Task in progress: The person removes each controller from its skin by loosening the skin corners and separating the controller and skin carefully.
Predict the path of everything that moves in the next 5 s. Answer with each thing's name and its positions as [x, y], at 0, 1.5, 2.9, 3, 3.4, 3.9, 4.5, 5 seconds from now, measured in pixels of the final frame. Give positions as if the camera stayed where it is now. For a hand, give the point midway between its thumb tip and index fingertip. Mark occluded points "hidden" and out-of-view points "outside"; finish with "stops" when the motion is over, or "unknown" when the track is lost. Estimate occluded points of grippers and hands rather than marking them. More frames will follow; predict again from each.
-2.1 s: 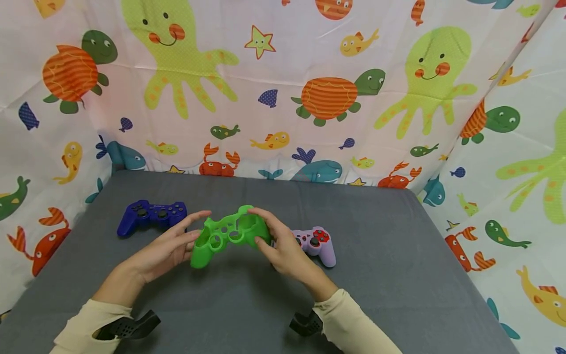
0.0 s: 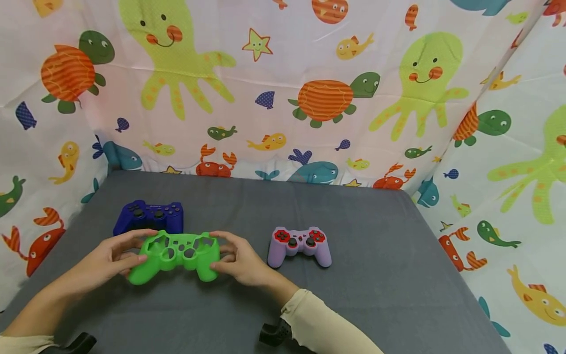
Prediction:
green silicone controller skin: [176, 253] [115, 263] [116, 267] stops
left hand: [157, 242] [105, 245] [99, 251] [98, 249] [98, 236] [118, 223] [128, 211] [130, 214]
right hand: [213, 249] [155, 263] [153, 265] [155, 262] [167, 250] [179, 229] [180, 220] [181, 221]

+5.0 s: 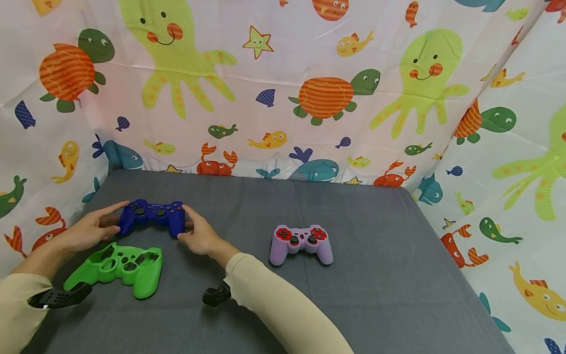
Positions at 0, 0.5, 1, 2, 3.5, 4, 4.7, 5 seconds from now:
blue game controller: [151, 214] [150, 214] [152, 213] [174, 228] [193, 244] [193, 254] [194, 261] [194, 264]
left hand: [131, 213] [131, 213] [133, 212] [148, 225] [167, 244] [168, 254] [170, 262] [169, 265]
right hand: [182, 219] [183, 219] [186, 216] [209, 231] [227, 247] [227, 256] [227, 263] [227, 266]

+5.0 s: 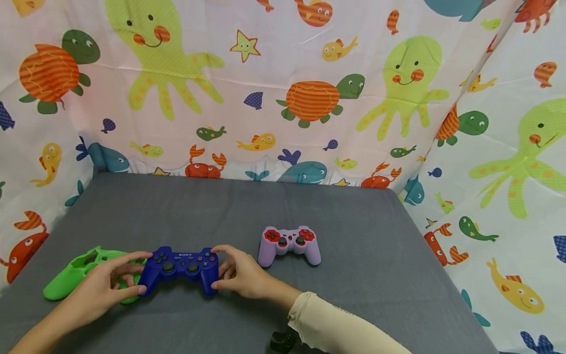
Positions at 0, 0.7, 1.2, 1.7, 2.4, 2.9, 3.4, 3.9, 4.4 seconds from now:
left hand: [155, 268] [157, 275] [157, 276] [158, 276] [157, 277] [157, 269] [158, 248] [177, 235] [195, 230]
right hand: [214, 267] [215, 272] [215, 271] [214, 271] [215, 271] [219, 266] [225, 256] [243, 241] [262, 231]

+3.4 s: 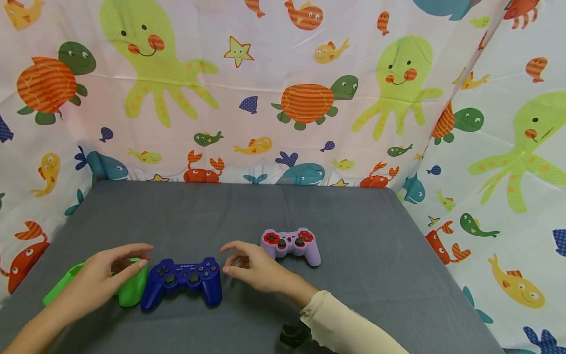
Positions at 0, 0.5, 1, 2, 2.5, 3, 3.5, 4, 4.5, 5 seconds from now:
red controller in lavender skin: [289, 243] [289, 243] [289, 243] [289, 243] [289, 243] [289, 243] [289, 242] [289, 242] [293, 253] [295, 266]
left hand: [157, 252] [176, 239] [193, 234] [246, 224] [264, 226] [273, 231] [271, 235] [269, 236] [276, 237] [288, 252]
right hand: [224, 259] [241, 243] [260, 233] [299, 220] [309, 218] [313, 221] [312, 230] [311, 233] [314, 238] [314, 258]

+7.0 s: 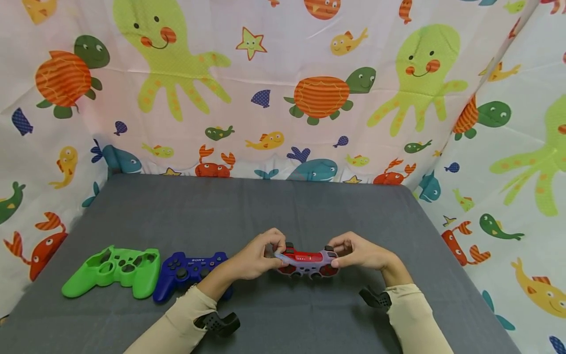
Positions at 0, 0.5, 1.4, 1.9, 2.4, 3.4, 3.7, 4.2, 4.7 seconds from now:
red controller in lavender skin: [306, 262] [305, 261] [307, 267] [309, 269] [307, 260] [306, 254] [305, 249] [303, 243] [303, 254]
left hand: [286, 258] [288, 253] [299, 258] [300, 263] [299, 252] [296, 242] [294, 236] [285, 232] [287, 241]
right hand: [330, 262] [324, 254] [325, 263] [328, 260] [334, 254] [334, 244] [329, 236] [325, 234] [324, 245]

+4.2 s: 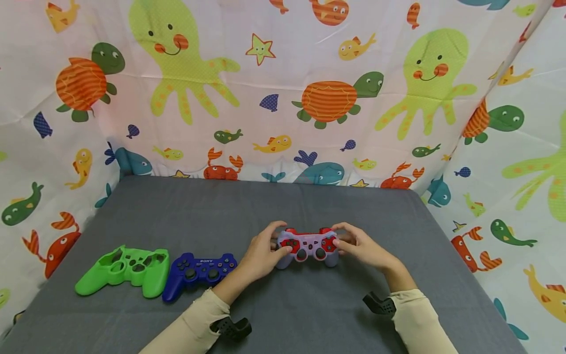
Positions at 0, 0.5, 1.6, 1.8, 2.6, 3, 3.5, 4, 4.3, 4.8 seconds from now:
red controller in lavender skin: [310, 246] [310, 257] stops
left hand: [292, 234] [294, 243] [292, 254] stops
right hand: [332, 237] [330, 248] [331, 254] [331, 253] [334, 257] [336, 258] [335, 257] [335, 259] stops

